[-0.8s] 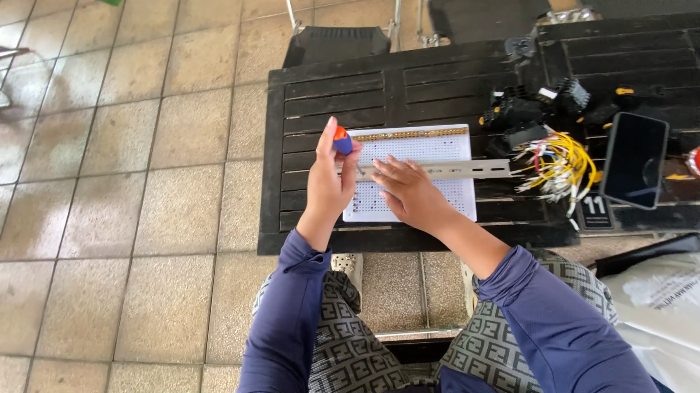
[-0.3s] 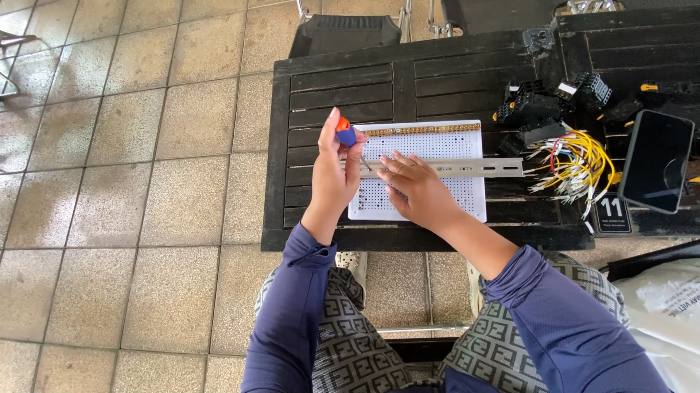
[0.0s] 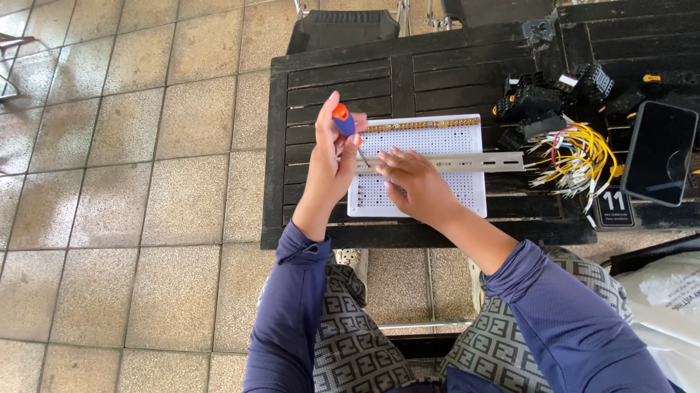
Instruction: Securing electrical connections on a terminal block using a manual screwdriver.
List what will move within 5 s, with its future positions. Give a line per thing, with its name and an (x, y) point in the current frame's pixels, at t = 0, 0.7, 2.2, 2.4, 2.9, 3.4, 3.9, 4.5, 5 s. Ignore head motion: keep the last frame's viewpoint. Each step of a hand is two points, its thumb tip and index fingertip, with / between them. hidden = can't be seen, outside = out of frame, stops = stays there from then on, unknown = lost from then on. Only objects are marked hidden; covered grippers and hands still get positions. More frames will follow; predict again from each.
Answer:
blue and orange screwdriver: (348, 129) (351, 132) hidden hidden (360, 129) (360, 130) (371, 126) (361, 157) hidden
left hand: (353, 136)/(332, 96) (356, 142)/(338, 104) (407, 116)/(365, 133) (382, 134)/(376, 83) (372, 138)/(359, 77) (363, 135)/(365, 98) (369, 134)/(384, 90) (355, 155)/(334, 150) (347, 146)/(340, 152)
right hand: (386, 181)/(376, 171) (377, 166)/(370, 161) (373, 166)/(379, 161) (384, 157)/(399, 167) (368, 157)/(380, 170) (369, 160)/(381, 173) (373, 159)/(380, 163) (378, 174)/(382, 156) (379, 175)/(381, 158)

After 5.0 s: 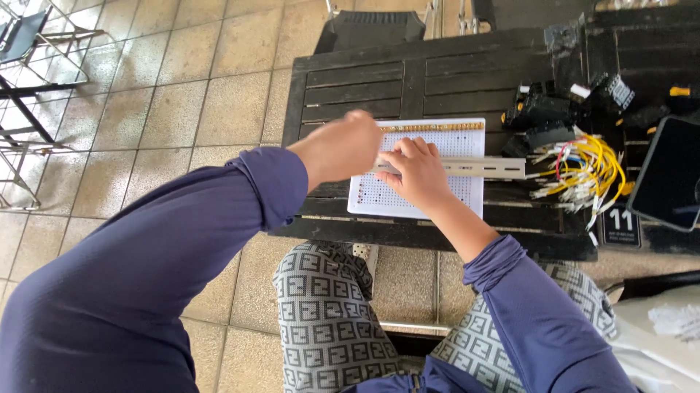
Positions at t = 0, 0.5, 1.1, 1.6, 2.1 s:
left hand: (346, 145)/(339, 150) (365, 152)/(359, 163) (354, 147)/(349, 157) (356, 135)/(351, 142) (344, 140)/(345, 145)

